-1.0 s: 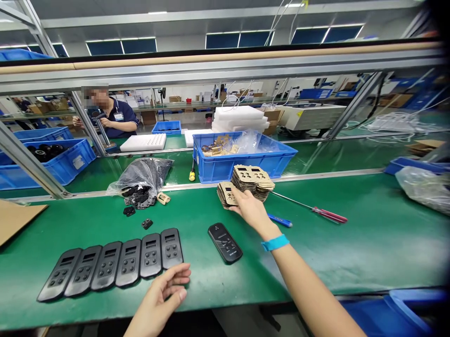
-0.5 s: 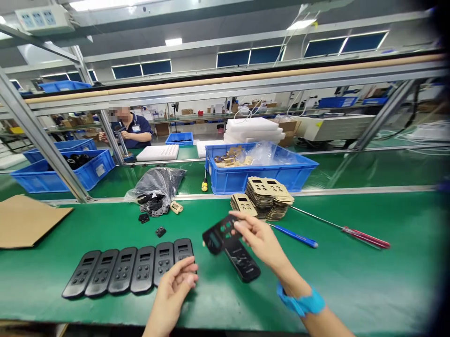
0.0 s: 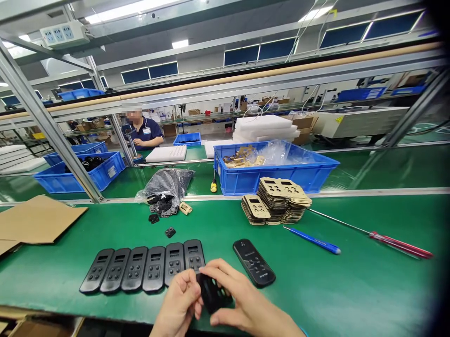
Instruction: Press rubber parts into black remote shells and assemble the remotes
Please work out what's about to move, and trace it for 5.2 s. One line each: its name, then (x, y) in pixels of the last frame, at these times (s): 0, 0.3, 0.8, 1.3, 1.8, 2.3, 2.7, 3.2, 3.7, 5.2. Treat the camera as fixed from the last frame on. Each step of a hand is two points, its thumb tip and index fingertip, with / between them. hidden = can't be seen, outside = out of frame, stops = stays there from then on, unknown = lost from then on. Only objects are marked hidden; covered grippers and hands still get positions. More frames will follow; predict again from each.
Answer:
black remote faceplate: (213, 292) (240, 258) (271, 254) (260, 282) (231, 276) (206, 288) (206, 290) (207, 291) (210, 291) (251, 256)
black remote shell: (194, 256) (194, 256) (202, 253) (214, 280) (208, 289) (206, 292) (207, 293) (207, 295) (210, 294) (252, 259)
tan adhesive backing paper: (228, 254) (216, 277) (191, 211) stops
left hand: (201, 281)/(196, 292) (202, 274)/(199, 284) (216, 259)/(200, 240) (218, 279)/(205, 250) (199, 279)/(199, 267) (194, 280)/(196, 267) (198, 282)/(198, 267) (213, 302)/(201, 266) (208, 287)/(200, 264) (200, 278)/(196, 293)
right hand: (211, 332)/(198, 273) (253, 278)/(235, 242) (286, 252)/(265, 236) (278, 262)/(246, 243) (233, 258)/(224, 244) (210, 268)/(207, 255) (211, 273)/(206, 256) (211, 273)/(209, 264) (214, 274)/(211, 262) (218, 273)/(212, 253)

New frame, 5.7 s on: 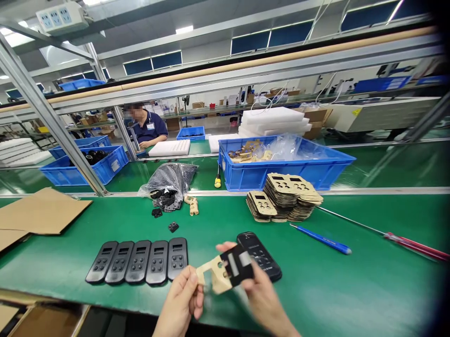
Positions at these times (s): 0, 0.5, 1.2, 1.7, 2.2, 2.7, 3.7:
black remote faceplate: (236, 265) (279, 253) (251, 284) (219, 280) (209, 289) stops
black remote shell: (177, 258) (180, 252) (204, 282) (205, 288) (208, 292) stops
tan adhesive backing paper: (214, 274) (152, 230) stops
left hand: (198, 272)/(198, 288) (193, 251)/(186, 237) (199, 276)/(194, 254) (192, 275)/(197, 264) (198, 279)/(201, 266) (200, 284)/(200, 265) (230, 319)/(205, 264)
right hand: (252, 277)/(231, 246) (295, 249)/(274, 235) (268, 260)/(242, 240) (225, 262)/(218, 244) (215, 269)/(206, 252) (212, 270)/(208, 250) (215, 270)/(211, 258)

